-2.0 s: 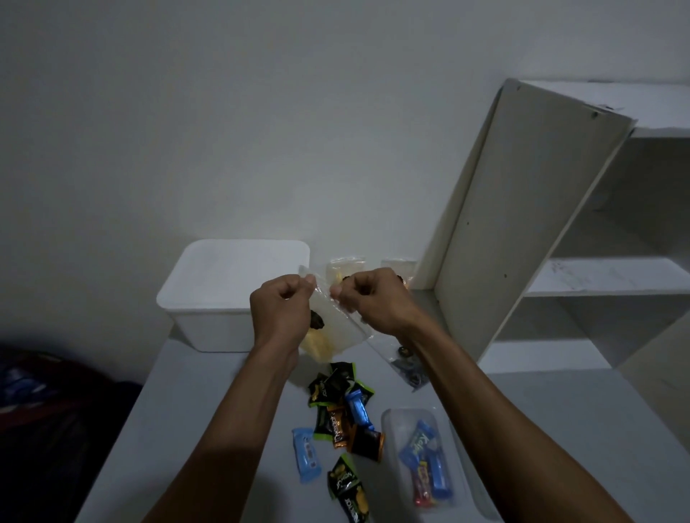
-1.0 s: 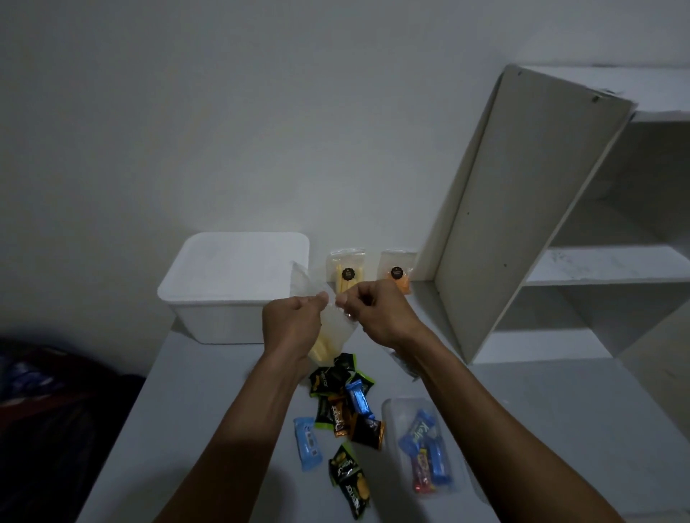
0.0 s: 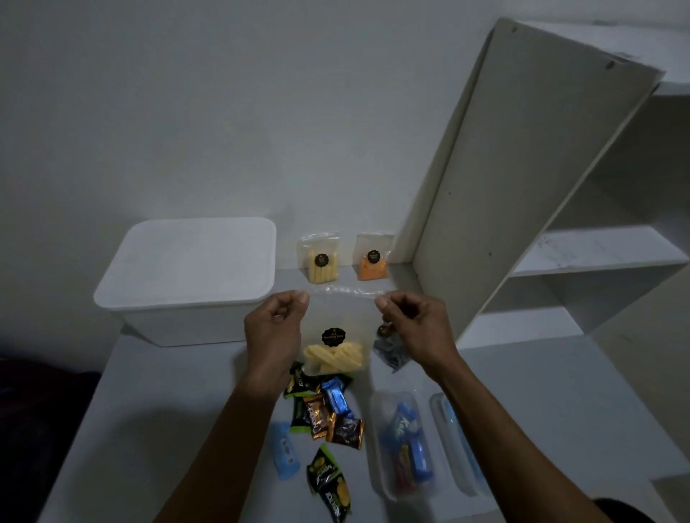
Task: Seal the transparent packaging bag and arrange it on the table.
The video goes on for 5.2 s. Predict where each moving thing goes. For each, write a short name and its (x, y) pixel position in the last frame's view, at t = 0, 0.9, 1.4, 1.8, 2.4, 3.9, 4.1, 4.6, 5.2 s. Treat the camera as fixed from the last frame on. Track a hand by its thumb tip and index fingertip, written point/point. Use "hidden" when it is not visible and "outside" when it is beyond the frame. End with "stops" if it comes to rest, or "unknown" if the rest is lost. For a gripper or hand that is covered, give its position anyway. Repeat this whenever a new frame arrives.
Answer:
clear zip bag of yellow chips: (335, 332) (324, 259) stops
clear zip bag of dark snacks: (389, 345) (389, 345) (389, 345) (389, 345) (377, 339) (323, 308) (320, 311) (304, 318) (303, 323)
left hand: (305, 296)/(305, 291) (298, 239)/(297, 240) (303, 245)/(296, 250) (348, 304)/(330, 314) (356, 309)/(361, 318) (297, 268)/(302, 270) (298, 275)/(300, 277) (278, 277)/(281, 280) (273, 281)/(275, 283)
right hand: (382, 301)/(379, 304) (346, 240)/(346, 244) (346, 247)/(351, 245) (388, 305)/(387, 298) (383, 310)/(389, 303) (323, 265)/(328, 267) (309, 272)/(315, 275) (318, 277)/(322, 280) (323, 282)/(334, 288)

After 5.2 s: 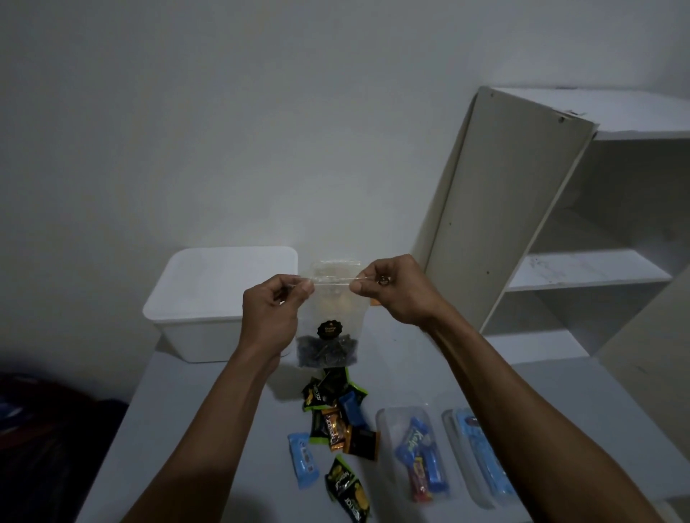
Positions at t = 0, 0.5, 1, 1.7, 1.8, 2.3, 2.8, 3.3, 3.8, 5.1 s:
clear zip bag of dark snacks: (329, 324) (339, 314) (344, 312) (334, 329) (335, 330) (321, 324) (323, 334) (339, 338) (372, 345) (393, 284)
left hand: (308, 284)/(310, 285) (312, 275)/(313, 275) (315, 276)/(318, 278) (323, 274)/(315, 292) (322, 278)/(321, 299) (309, 282)/(314, 292) (318, 299)/(316, 310) (333, 306)/(330, 318) (346, 293)/(349, 295) (379, 264)/(382, 262)
right hand: (348, 285)/(357, 290) (368, 266)/(368, 280) (363, 269)/(366, 282) (336, 284)/(346, 301) (332, 288)/(339, 304) (333, 300)/(332, 311) (333, 307)/(333, 320) (345, 306)/(345, 319) (399, 294)/(404, 306) (416, 266)/(415, 269)

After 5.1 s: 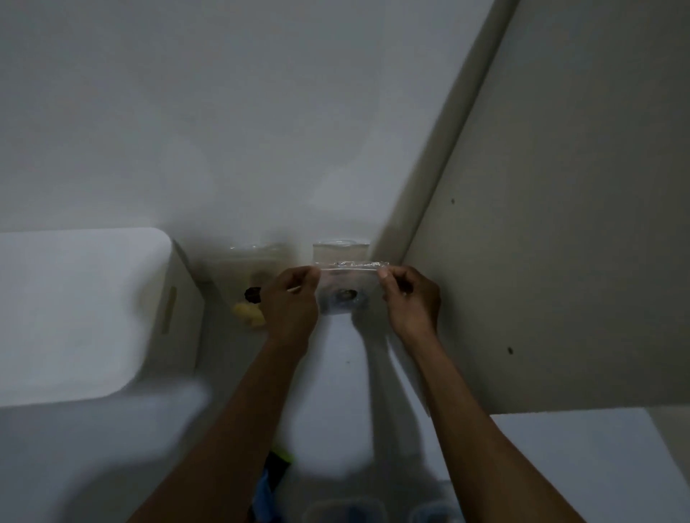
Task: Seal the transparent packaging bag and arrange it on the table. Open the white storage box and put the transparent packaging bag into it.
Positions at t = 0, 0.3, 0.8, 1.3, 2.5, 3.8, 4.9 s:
white storage box lid: (59, 313) (59, 313) (59, 313) (59, 313) (82, 305) outside (118, 508)
left hand: (316, 270)/(318, 270) (319, 264)/(321, 266) (319, 264)/(308, 262) (290, 294)/(282, 289) outside outside outside
right hand: (384, 270)/(381, 275) (382, 266)/(380, 271) (373, 269)/(379, 267) (356, 293)/(372, 277) (90, 330)/(140, 295) outside outside

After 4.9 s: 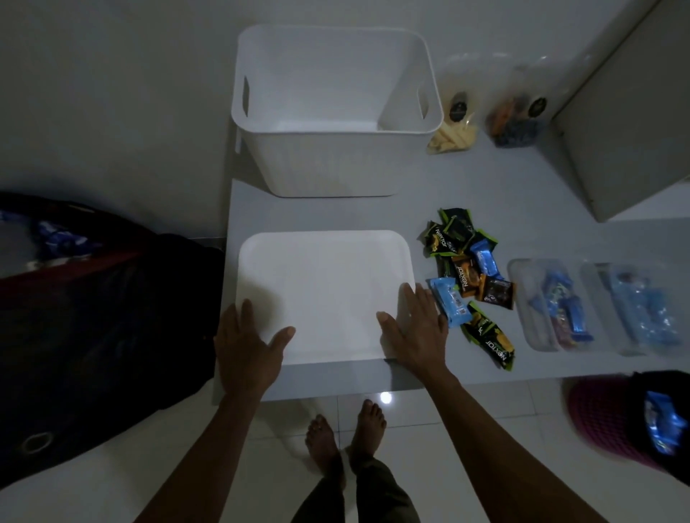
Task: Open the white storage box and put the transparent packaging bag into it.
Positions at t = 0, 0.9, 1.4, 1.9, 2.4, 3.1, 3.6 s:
clear zip bag of yellow chips: (458, 110) (458, 110) (458, 110) (467, 112) (505, 48) (350, 6) (363, 77)
clear zip bag of dark snacks: (526, 112) (526, 112) (526, 112) (526, 120) (594, 70) (391, 54) (368, 113)
white storage box lid: (326, 297) (333, 275) stops
left hand: (290, 327)/(243, 303) (533, 128)/(489, 106) (487, 68)/(444, 54) (480, 63)/(473, 66) outside outside (362, 21)/(360, 25)
right hand: (385, 310)/(411, 284) (608, 148)/(613, 141) (574, 74)/(599, 50) (576, 75)/(568, 75) outside outside (383, 48)/(383, 54)

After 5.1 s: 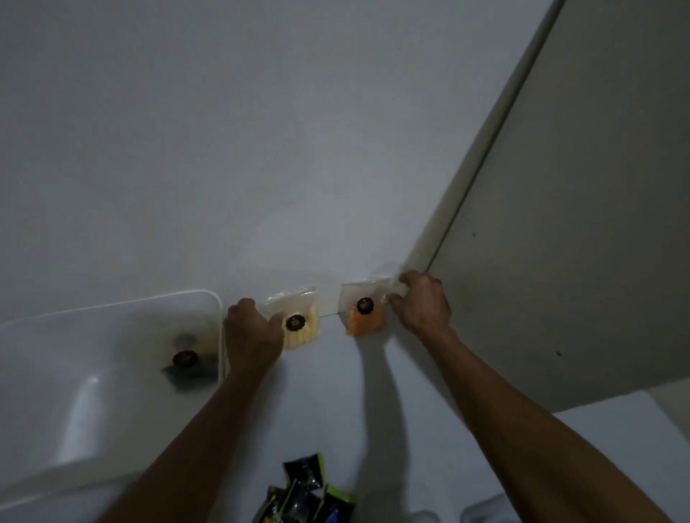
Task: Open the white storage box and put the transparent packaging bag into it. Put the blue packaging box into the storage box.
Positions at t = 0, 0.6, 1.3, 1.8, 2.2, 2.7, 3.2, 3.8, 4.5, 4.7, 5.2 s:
clear zip bag of yellow sticks: (295, 320) (295, 320) (312, 325) (295, 315) (127, 325) (108, 353) (175, 361) (188, 375) (188, 375) (188, 375) hidden
clear zip bag of orange snacks: (364, 307) (364, 307) (361, 309) (370, 292) (224, 331) (101, 437) (177, 403) (175, 414) (191, 409) (191, 409) hidden
clear container of light blue packets: (491, 512) (491, 512) (491, 512) (491, 512) (491, 512) (491, 512) (491, 512) (491, 512) (491, 512) (491, 512) outside
left hand: (281, 313)/(256, 315) (283, 310)/(270, 309) (294, 311)/(291, 313) (276, 284)/(273, 281) (59, 293)/(66, 291) (44, 342)/(44, 338) (146, 358)/(147, 353) (120, 369)/(119, 358) outside/(291, 480) outside outside
right hand: (391, 295)/(401, 278) (379, 299)/(394, 288) (378, 284)/(375, 284) (377, 259)/(364, 241) (218, 257)/(242, 250) (91, 391)/(105, 377) (176, 374)/(186, 373) (181, 384)/(194, 370) outside/(477, 501) outside outside

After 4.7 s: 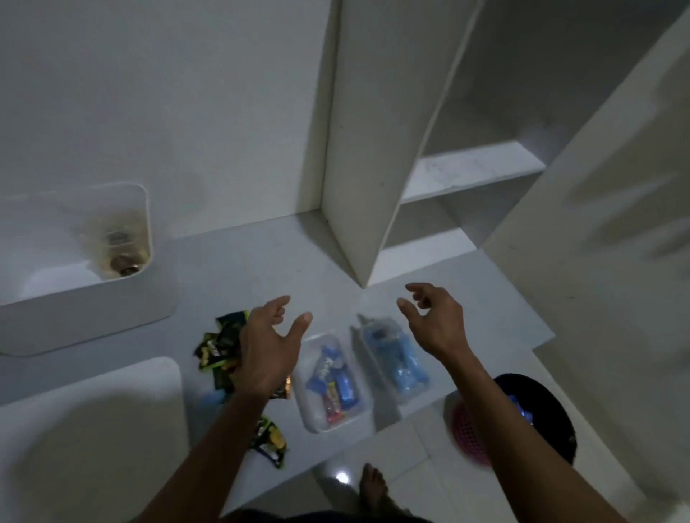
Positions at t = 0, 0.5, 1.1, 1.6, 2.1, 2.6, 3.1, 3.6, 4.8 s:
clear container of light blue packets: (395, 359) (387, 356) (382, 347) (324, 369) (323, 368) (311, 371) (137, 412) outside (63, 283)
clear container of blue and red packets: (329, 383) (329, 383) (329, 383) (325, 385) (321, 388) (317, 391) (149, 437) (7, 379) (68, 298)
left hand: (307, 314)/(290, 298) (412, 363)/(384, 343) (406, 355)/(373, 337) (340, 381)/(307, 360) (338, 376)/(294, 353) (321, 392)/(275, 364) (94, 473)/(18, 441) outside (12, 281)/outside
right hand: (401, 301)/(408, 289) (424, 348)/(430, 328) (421, 345)/(421, 322) (364, 369)/(363, 342) (357, 367)/(361, 337) (355, 378)/(348, 339) (131, 456)/(159, 388) outside (27, 282)/(67, 247)

